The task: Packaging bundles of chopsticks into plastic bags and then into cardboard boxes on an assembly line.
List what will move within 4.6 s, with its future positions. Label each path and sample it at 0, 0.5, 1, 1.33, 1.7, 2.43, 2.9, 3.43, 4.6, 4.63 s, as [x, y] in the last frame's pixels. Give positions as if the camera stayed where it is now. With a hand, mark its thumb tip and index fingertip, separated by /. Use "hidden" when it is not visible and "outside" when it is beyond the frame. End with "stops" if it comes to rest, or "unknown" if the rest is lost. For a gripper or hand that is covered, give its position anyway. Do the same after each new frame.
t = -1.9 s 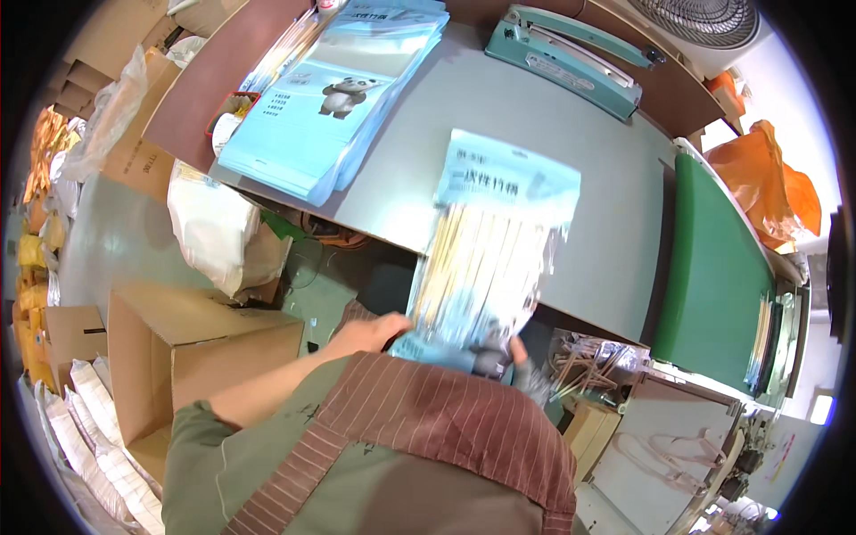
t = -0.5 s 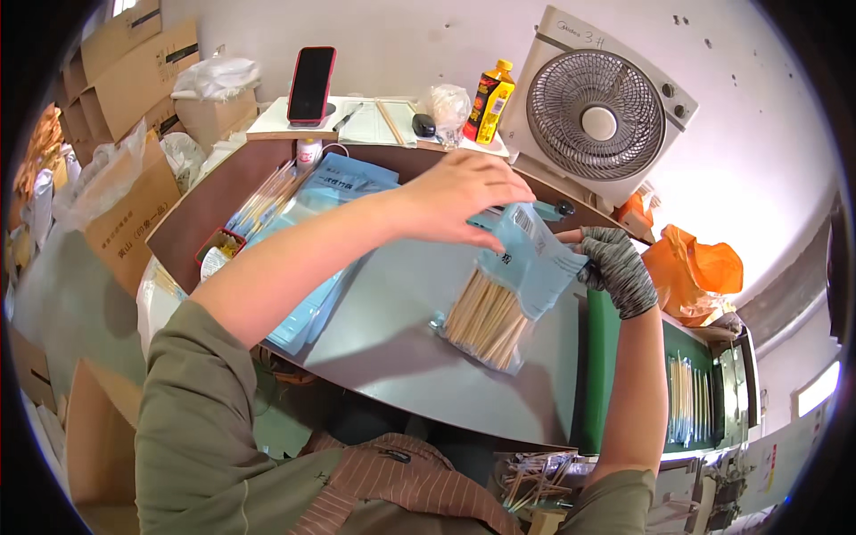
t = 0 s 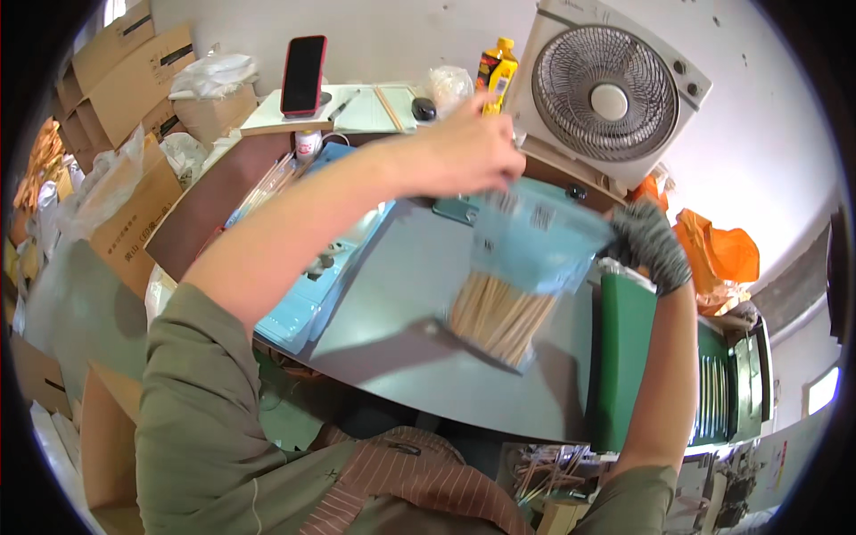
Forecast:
blue panda bag filled with chopsticks: [519, 274] [416, 287] [443, 298] [406, 283] stops
small handful of wrapped chopsticks: hidden hidden hidden hidden hidden [532, 467] [592, 504] [576, 513] [526, 438] [526, 439]
left hand: [505, 188]/[505, 179] [348, 395]/[362, 363] [467, 345]/[482, 318] [468, 377]/[496, 344] [447, 432]/[453, 392] [332, 360]/[331, 347] [512, 475]/[535, 477] [586, 376]/[588, 370] [529, 448]/[527, 458] [528, 448]/[527, 459]
right hand: [610, 217]/[603, 223] [453, 381]/[446, 367] [458, 440]/[461, 430] [505, 495]/[508, 495] [527, 478]/[530, 479] [547, 474]/[543, 474] [561, 526]/[559, 515] outside [570, 414]/[561, 411] [570, 416]/[561, 411]

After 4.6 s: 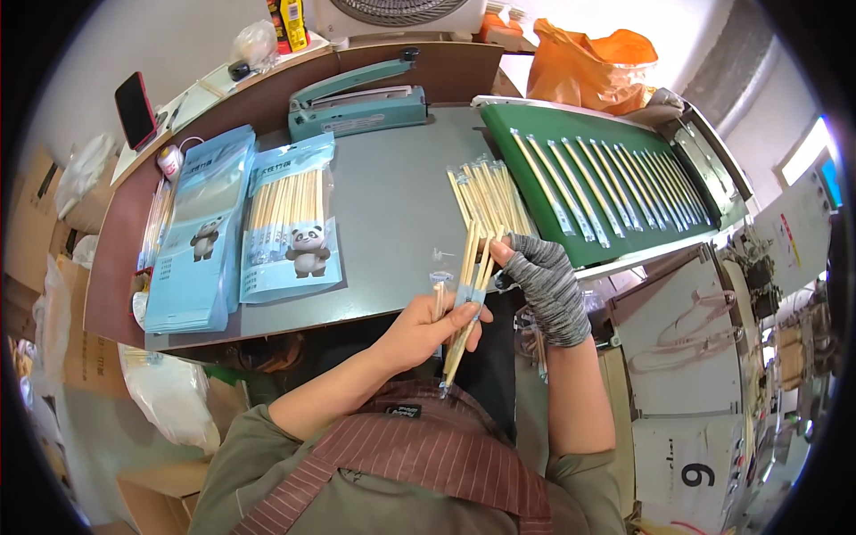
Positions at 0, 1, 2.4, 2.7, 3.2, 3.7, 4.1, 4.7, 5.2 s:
small handful of wrapped chopsticks: [467, 297] [486, 314] [510, 298] [452, 290] [447, 337] [433, 402] [416, 263] hidden hidden
bunch of bare chopsticks: hidden hidden hidden hidden hidden hidden [651, 241] [708, 309] [730, 461]
left hand: [475, 306]/[486, 321] [488, 328]/[495, 339] [486, 316]/[484, 341] [457, 250]/[469, 277] [457, 318]/[459, 340] [444, 413]/[437, 431] [422, 288]/[425, 296] [567, 36]/[559, 34] [660, 194]/[680, 178]
right hand: [497, 247]/[487, 249] [521, 276]/[520, 271] [647, 236]/[645, 230] [462, 365]/[461, 354] [492, 285]/[487, 286] [428, 363]/[423, 360] [710, 201]/[694, 197] [704, 300]/[702, 308] [716, 462]/[719, 459]

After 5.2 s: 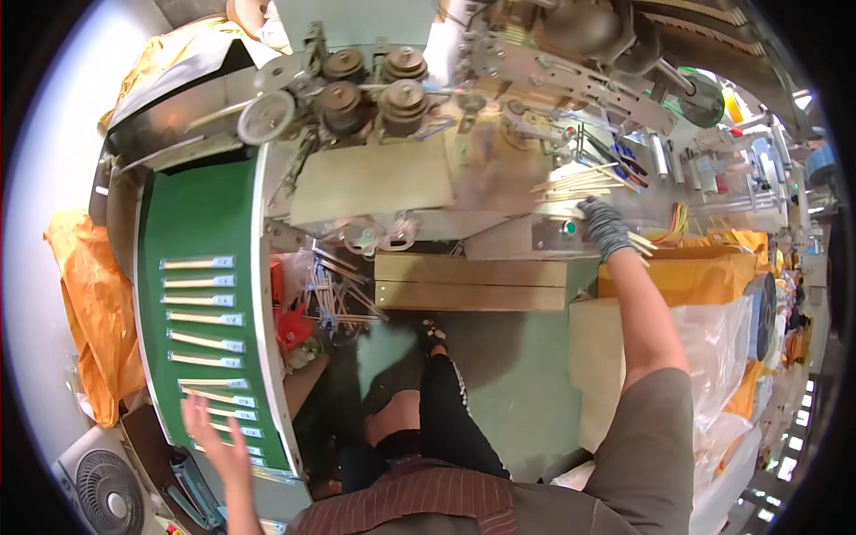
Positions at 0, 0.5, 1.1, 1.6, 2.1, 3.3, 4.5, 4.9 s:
bunch of bare chopsticks: [595, 201] [585, 199] [580, 198] [520, 273] hidden hidden hidden hidden
bundle of wrapped chopsticks: [252, 461] [252, 461] [252, 461] [252, 461] [252, 461] [261, 455] [263, 480] [268, 473]
left hand: [223, 419]/[198, 393] [324, 407]/[299, 370] [377, 412]/[353, 373] [576, 231]/[547, 160] unknown
right hand: [577, 224]/[578, 212] [568, 210]/[562, 206] [571, 197]/[568, 196] [533, 306]/[522, 282] unknown

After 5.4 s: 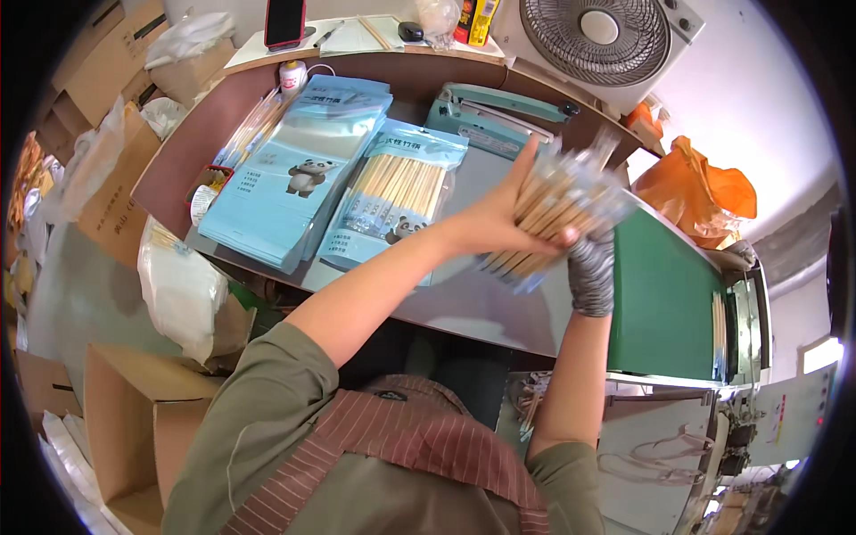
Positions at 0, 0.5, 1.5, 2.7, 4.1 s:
blue panda plastic bag: [305, 160] [305, 160] [292, 172] [292, 178] [296, 172]
bundle of wrapped chopsticks: [559, 217] [448, 366] [434, 347] [460, 378] [459, 382]
left hand: [555, 252]/[540, 141] [459, 363]/[472, 356] [258, 217]/[252, 209] [297, 199]/[297, 211] [276, 214]/[280, 195]
right hand: [567, 225]/[580, 181] [485, 303]/[469, 288] [473, 281]/[459, 282] [501, 316]/[487, 313] [502, 321]/[487, 319]

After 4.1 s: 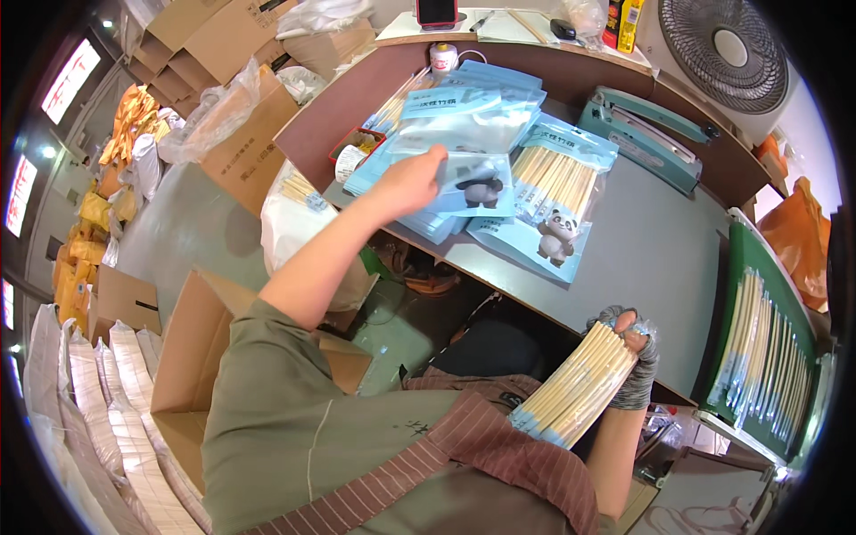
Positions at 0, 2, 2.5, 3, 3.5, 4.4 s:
blue panda plastic bag: [452, 150] [614, 307] [690, 228] [560, 180] [557, 208] [586, 201]
bundle of wrapped chopsticks: [578, 385] [597, 343] [665, 275] [554, 175] [557, 200] [579, 180]
left hand: [431, 184]/[438, 167] [542, 357]/[552, 348] [665, 135]/[674, 140] [490, 192]/[495, 186] [456, 168]/[452, 130] [533, 146]/[549, 168]
right hand: [635, 332]/[620, 328] [595, 398]/[626, 377] [784, 242]/[768, 229] [607, 257]/[604, 241] [602, 230]/[603, 233] [630, 186]/[626, 192]

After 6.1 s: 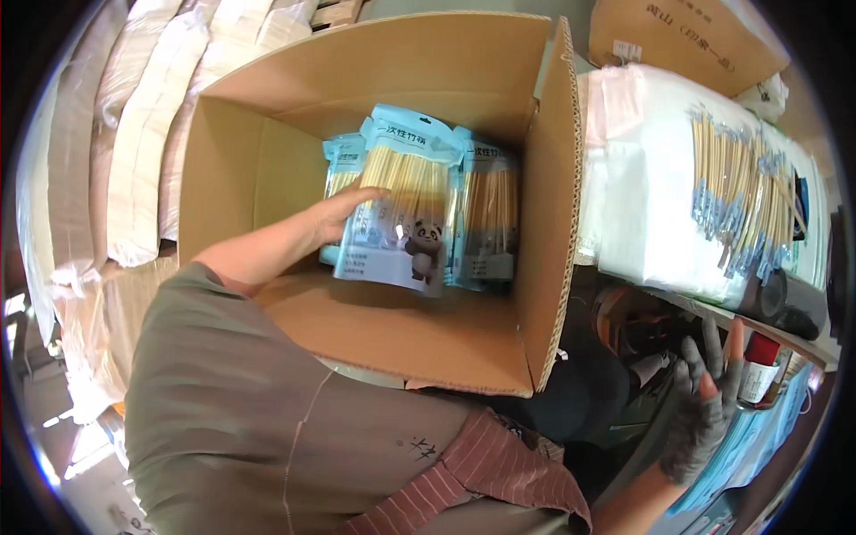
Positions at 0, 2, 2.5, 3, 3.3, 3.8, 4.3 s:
left hand: [384, 199]/[394, 181] [626, 534]/[663, 525] outside/[656, 529] outside/[666, 520] outside/[673, 514] outside outside
right hand: [707, 368]/[728, 317] outside outside outside outside outside outside

